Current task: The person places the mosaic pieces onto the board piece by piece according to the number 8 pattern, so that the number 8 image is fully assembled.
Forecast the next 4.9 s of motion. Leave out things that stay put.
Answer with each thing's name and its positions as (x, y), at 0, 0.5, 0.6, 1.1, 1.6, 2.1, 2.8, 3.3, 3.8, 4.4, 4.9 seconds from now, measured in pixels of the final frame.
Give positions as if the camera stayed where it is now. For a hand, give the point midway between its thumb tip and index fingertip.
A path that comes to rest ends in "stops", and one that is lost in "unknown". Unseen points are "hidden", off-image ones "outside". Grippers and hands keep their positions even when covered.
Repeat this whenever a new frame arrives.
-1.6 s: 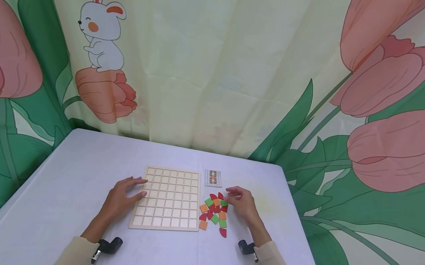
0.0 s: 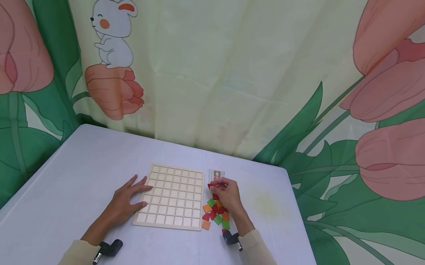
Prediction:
red quarter-circle tile: (211, 185) (192, 184) (188, 182) (170, 179) stops
orange square tile: (219, 204) (219, 204) (219, 204) (219, 204) (219, 204) (219, 204) (219, 204) (219, 204) (219, 203) (219, 201) (207, 188)
right hand: (212, 185) (195, 180) (191, 178) (174, 175) (171, 176) (171, 177) (196, 178) (219, 192) (221, 204) (223, 200) (211, 187)

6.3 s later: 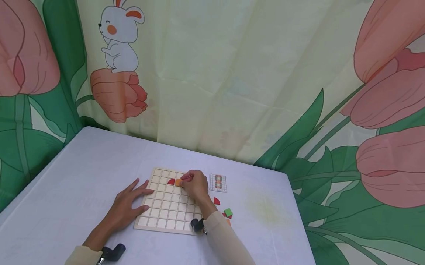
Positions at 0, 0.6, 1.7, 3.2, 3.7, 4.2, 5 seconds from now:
red quarter-circle tile: (216, 201) (216, 201) hidden (215, 199) (214, 197) (200, 188) (185, 182)
right hand: (182, 182) (182, 182) (208, 185) (216, 201) (216, 197) (203, 188) (187, 183)

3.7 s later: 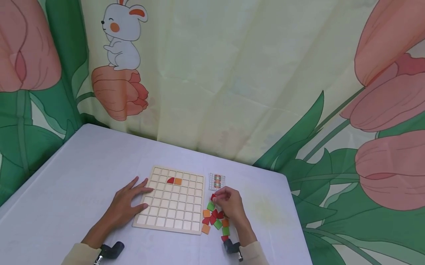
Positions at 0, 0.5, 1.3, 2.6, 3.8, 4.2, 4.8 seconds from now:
red quarter-circle tile: (213, 197) (199, 188) (185, 182) stops
green square tile: (211, 206) (211, 206) (211, 206) (211, 206) (211, 206) (211, 202) (193, 195)
right hand: (216, 197) (202, 188) (187, 182) (207, 185) (213, 207) (212, 202) (195, 194)

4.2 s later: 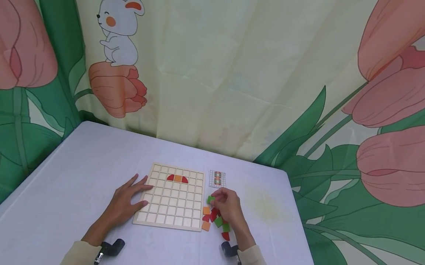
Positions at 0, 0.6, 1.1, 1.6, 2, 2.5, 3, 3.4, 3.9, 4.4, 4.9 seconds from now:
green square tile: (211, 199) (192, 192) (176, 188) (169, 184) stops
right hand: (212, 199) (195, 192) (178, 188) (172, 185) (171, 184) (177, 183) (205, 189) (226, 200) (225, 206) (228, 208) (226, 203)

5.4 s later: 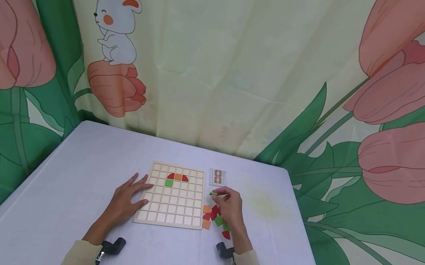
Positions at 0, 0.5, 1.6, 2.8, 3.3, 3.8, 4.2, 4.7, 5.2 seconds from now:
green square tile: (213, 194) (197, 187) (183, 185) stops
right hand: (214, 193) (199, 185) (187, 184) (203, 192) (216, 200) (216, 207) (217, 210) stops

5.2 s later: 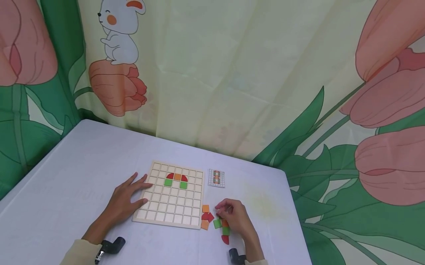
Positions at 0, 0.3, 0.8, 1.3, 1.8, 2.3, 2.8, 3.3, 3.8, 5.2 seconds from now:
red quarter-circle tile: (217, 210) (212, 208) (193, 198) (179, 192) (168, 191) stops
orange square tile: (205, 208) (205, 208) (205, 208) (205, 208) (205, 208) (205, 208) (205, 208) (205, 208) (205, 208) (205, 200)
right hand: (217, 210) (213, 207) (195, 196) (181, 190) (171, 189) (170, 189) (172, 189) (190, 191) (208, 200) (206, 199)

